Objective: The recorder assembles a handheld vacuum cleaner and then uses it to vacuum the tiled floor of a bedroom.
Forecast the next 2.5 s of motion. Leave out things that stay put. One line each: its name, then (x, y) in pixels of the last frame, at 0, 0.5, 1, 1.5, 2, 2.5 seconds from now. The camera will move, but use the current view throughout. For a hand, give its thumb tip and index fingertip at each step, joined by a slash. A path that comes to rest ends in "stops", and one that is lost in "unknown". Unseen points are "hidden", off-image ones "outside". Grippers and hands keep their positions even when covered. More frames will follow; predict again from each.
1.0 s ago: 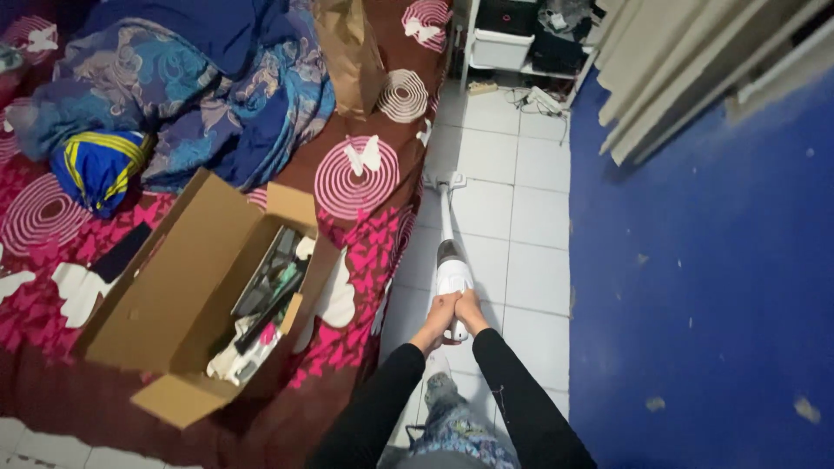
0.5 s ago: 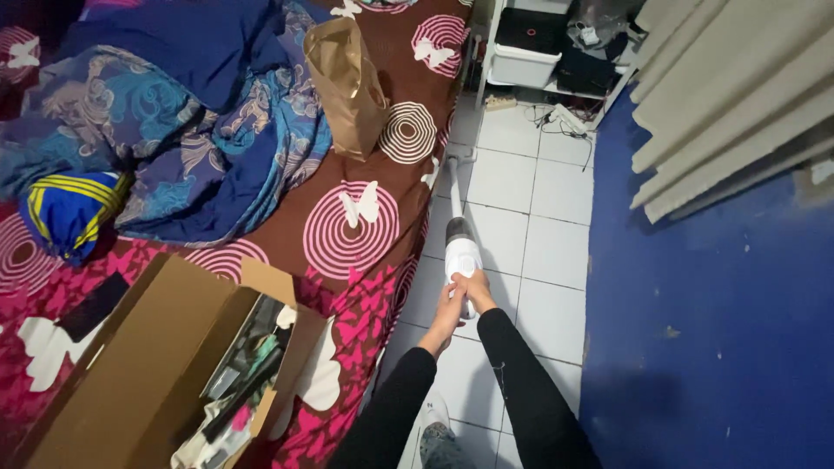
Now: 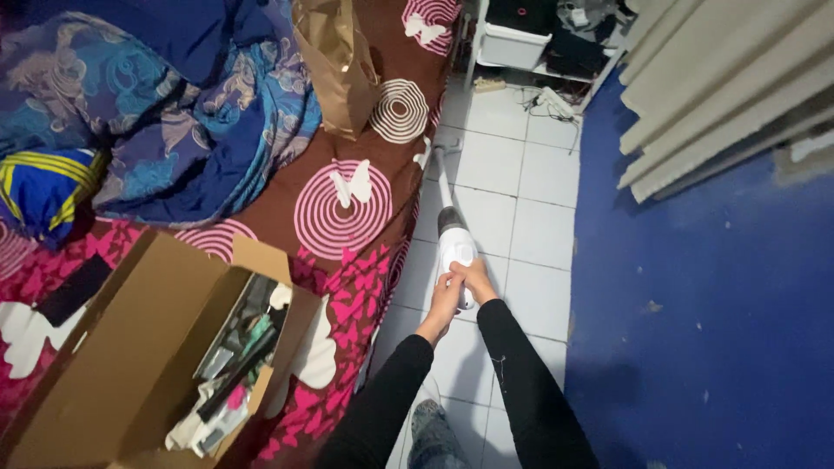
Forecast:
white stick vacuum cleaner: (452, 231) (433, 373) outside outside (446, 465) (451, 422)
left hand: (460, 272)/(459, 274) (442, 425)/(454, 433) outside outside outside outside/(474, 467)
right hand: (452, 263)/(459, 265) (438, 404)/(444, 400) outside outside outside (466, 467)/(466, 458)

